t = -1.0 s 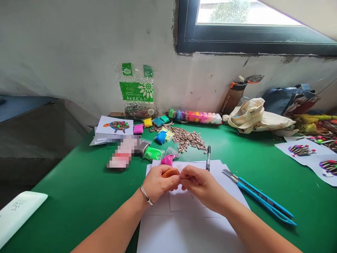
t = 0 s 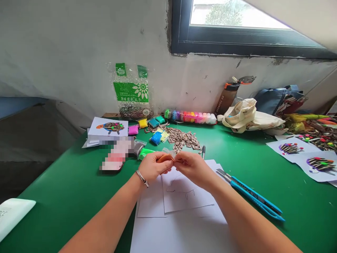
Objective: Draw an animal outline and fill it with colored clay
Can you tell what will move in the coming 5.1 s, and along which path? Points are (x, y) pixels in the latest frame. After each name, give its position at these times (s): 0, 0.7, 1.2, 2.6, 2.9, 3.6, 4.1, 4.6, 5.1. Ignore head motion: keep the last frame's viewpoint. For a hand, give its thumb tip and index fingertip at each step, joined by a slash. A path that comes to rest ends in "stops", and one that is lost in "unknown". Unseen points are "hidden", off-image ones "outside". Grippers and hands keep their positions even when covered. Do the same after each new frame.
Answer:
orange clay packet: (165, 159) (161, 158) (160, 157) (159, 148) stops
left hand: (176, 162)/(173, 164) (172, 160)/(171, 161) (170, 157)/(169, 159) (151, 149)/(175, 147) (148, 149)/(172, 145) (173, 163)/(174, 157) (177, 163)/(180, 165) (182, 170)/(182, 172) (182, 167)/(180, 173)
right hand: (177, 164)/(178, 168) (176, 160)/(180, 164) (180, 158)/(177, 152) (155, 173)/(159, 147) (146, 197)/(151, 156) (179, 155)/(174, 149) (179, 166)/(174, 164) (176, 167)/(177, 174) (174, 167)/(178, 174)

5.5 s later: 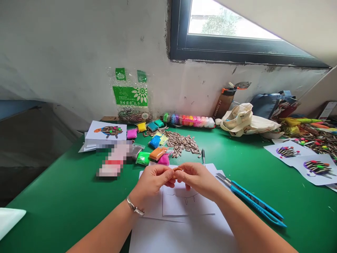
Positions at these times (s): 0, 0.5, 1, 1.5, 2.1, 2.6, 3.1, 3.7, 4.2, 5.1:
left hand: (180, 171)/(178, 177) (181, 173)/(179, 179) (179, 173)/(176, 180) (178, 170)/(175, 180) (179, 172)/(179, 178) (178, 172)/(177, 180) (176, 171)/(176, 175) (176, 169)/(175, 175) (176, 175)/(175, 172) (177, 173)/(175, 164)
right hand: (174, 172)/(176, 179) (175, 170)/(177, 179) (173, 179)/(176, 185) (174, 174)/(176, 184) (175, 171)/(177, 178) (173, 174)/(176, 178) (171, 178)/(174, 183) (175, 177)/(178, 184) (177, 173)/(181, 182) (174, 177)/(172, 176)

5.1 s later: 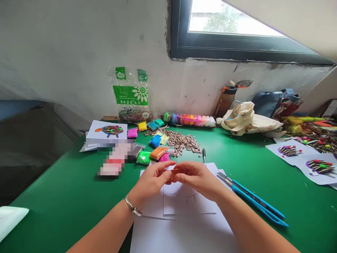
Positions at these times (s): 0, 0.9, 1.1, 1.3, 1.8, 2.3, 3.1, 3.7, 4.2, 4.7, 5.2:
piece of orange clay: (174, 174) (178, 178) (173, 169) (175, 177) (176, 179) (176, 180) (176, 178) (175, 173) (172, 168) (172, 168) (174, 170)
left hand: (177, 172)/(176, 163) (178, 172)/(178, 175) (179, 173)/(180, 172) (179, 174)/(178, 182) (178, 171)/(176, 179) (176, 167)/(174, 181) (171, 161)/(174, 169) (177, 168)/(176, 173) (174, 166)/(175, 164) (174, 166)/(173, 166) (180, 173)/(181, 172)
right hand: (174, 176)/(173, 175) (176, 171)/(178, 178) (176, 170)/(175, 176) (174, 171)/(172, 169) (174, 169)/(174, 179) (172, 169)/(173, 179) (174, 166)/(176, 175) (175, 170)/(176, 176) (175, 170)/(175, 174) (177, 169)/(173, 175) (179, 173)/(179, 176)

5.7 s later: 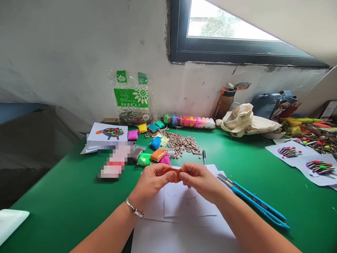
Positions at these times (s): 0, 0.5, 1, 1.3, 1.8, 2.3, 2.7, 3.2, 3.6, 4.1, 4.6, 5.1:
piece of orange clay: (174, 172) (175, 170) (175, 175) (175, 174) (175, 172) (176, 172) (175, 174) (175, 174) (179, 172) (188, 182) (183, 187) (185, 188)
left hand: (180, 172)/(180, 176) (177, 169)/(176, 176) (179, 171)/(177, 178) (177, 168)/(177, 174) (179, 171)/(177, 173) (178, 168)/(175, 175) (179, 169)/(176, 175) (177, 167)/(174, 176) (180, 171)/(180, 172) (174, 173)/(175, 178) (175, 179)/(177, 186) (175, 183)/(180, 177)
right hand: (175, 175)/(181, 181) (177, 173)/(179, 178) (176, 174)/(179, 181) (176, 173)/(175, 178) (175, 170)/(177, 174) (173, 177)/(177, 176) (172, 179)/(179, 179) (172, 179)/(175, 181) (181, 166)/(183, 171) (189, 175)/(191, 184) (187, 179)/(188, 188) (189, 179)/(194, 189)

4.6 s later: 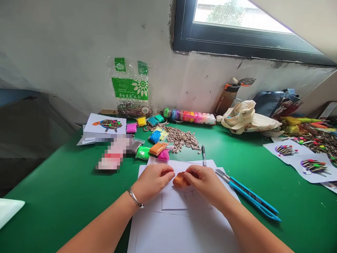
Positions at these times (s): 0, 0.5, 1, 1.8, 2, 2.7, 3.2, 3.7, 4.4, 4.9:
left hand: (174, 173)/(175, 180) (173, 177)/(178, 171) (179, 182)/(181, 189) (177, 182)/(178, 189) (177, 181)/(182, 181) (169, 189)/(176, 195) (169, 190)/(174, 196) (172, 192)/(171, 202) (174, 193)/(175, 197) (174, 193)/(176, 197)
right hand: (186, 174)/(186, 182) (188, 174)/(192, 183) (189, 174)/(194, 183) (190, 176)/(195, 185) (190, 176)/(196, 184) (191, 177)/(195, 184) (191, 177)/(195, 184) (199, 169)/(204, 178) (199, 175)/(200, 183) (198, 175)/(203, 181)

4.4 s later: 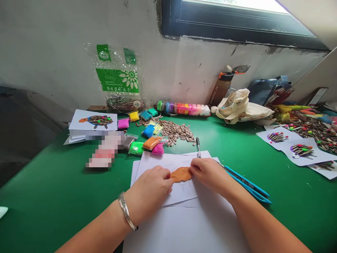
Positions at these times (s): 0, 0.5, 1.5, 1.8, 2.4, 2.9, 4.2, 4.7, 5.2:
right hand: (193, 167)/(195, 175) (192, 167)/(197, 173) (206, 180)/(192, 175) (206, 179)/(193, 176) (205, 178)/(192, 178) (206, 179)/(193, 180) (204, 182)/(190, 185) (205, 183)/(190, 186) (204, 177)/(189, 172)

